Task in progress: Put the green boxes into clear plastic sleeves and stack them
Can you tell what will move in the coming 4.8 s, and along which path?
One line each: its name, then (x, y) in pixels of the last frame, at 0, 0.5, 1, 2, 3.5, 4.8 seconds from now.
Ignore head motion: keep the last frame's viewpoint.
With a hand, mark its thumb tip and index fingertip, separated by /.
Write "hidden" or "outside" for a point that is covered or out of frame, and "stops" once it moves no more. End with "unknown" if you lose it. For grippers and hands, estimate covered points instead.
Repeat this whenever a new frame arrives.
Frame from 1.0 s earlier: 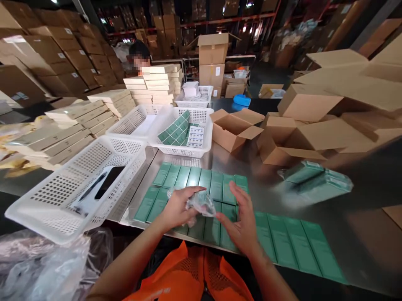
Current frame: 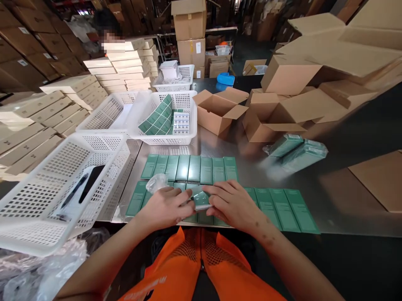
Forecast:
green box: (201, 200) (203, 199) (246, 165) (246, 171) stops
green box: (284, 145) (284, 145) (284, 145) (279, 164) (210, 186) (273, 164)
bunch of clear plastic sleeves: (158, 185) (165, 198) (186, 211) (196, 211) (188, 194) (186, 207)
left hand: (187, 203)/(190, 207) (196, 209)/(194, 210) (187, 212)/(187, 220) (213, 202)/(212, 187) (202, 195)/(200, 187) (182, 198)/(183, 198)
right hand: (205, 207)/(209, 205) (207, 211)/(213, 209) (259, 164)/(242, 161) (285, 174)/(293, 165) (214, 193)/(213, 179) (273, 151)/(274, 150)

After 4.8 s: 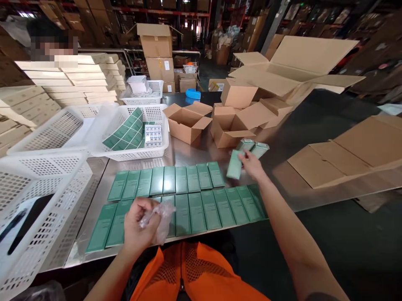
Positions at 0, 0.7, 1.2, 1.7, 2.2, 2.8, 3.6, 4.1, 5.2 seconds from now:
green box: (235, 165) (226, 174) stops
green box: (246, 146) (245, 152) (175, 193) (173, 192) (184, 187) (188, 194) (237, 172) stops
green box: (259, 150) (259, 150) (259, 150) (259, 150) (259, 150) (259, 150) (259, 150) (250, 145) (177, 182)
bunch of clear plastic sleeves: (160, 221) (164, 222) (172, 196) (157, 194) (156, 190) (156, 201) (178, 223) (162, 225) (147, 186)
left hand: (155, 212)/(155, 212) (178, 213)/(175, 214) (178, 182)/(177, 172) (179, 200)/(186, 195) (173, 200)/(183, 197) (176, 206)/(183, 203) (190, 227)/(176, 237) (182, 210)/(185, 210) (172, 192)/(176, 192)
right hand: (234, 154)/(235, 153) (244, 155)/(241, 150) (207, 190)/(207, 180) (191, 201)/(188, 202) (198, 197)/(198, 198) (191, 210)/(195, 209) (234, 159)/(236, 159) (251, 151)/(257, 144) (186, 191)/(189, 191)

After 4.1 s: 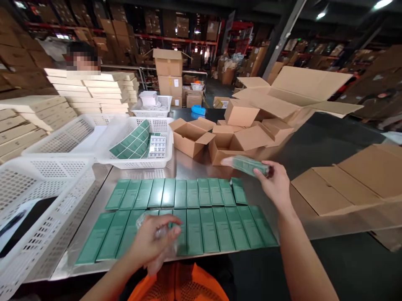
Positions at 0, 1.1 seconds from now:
green box: (249, 166) (178, 196)
bunch of clear plastic sleeves: (158, 240) (147, 196)
left hand: (180, 225)/(183, 225) (171, 205)/(175, 205)
right hand: (252, 169)/(258, 162) (185, 205)/(188, 206)

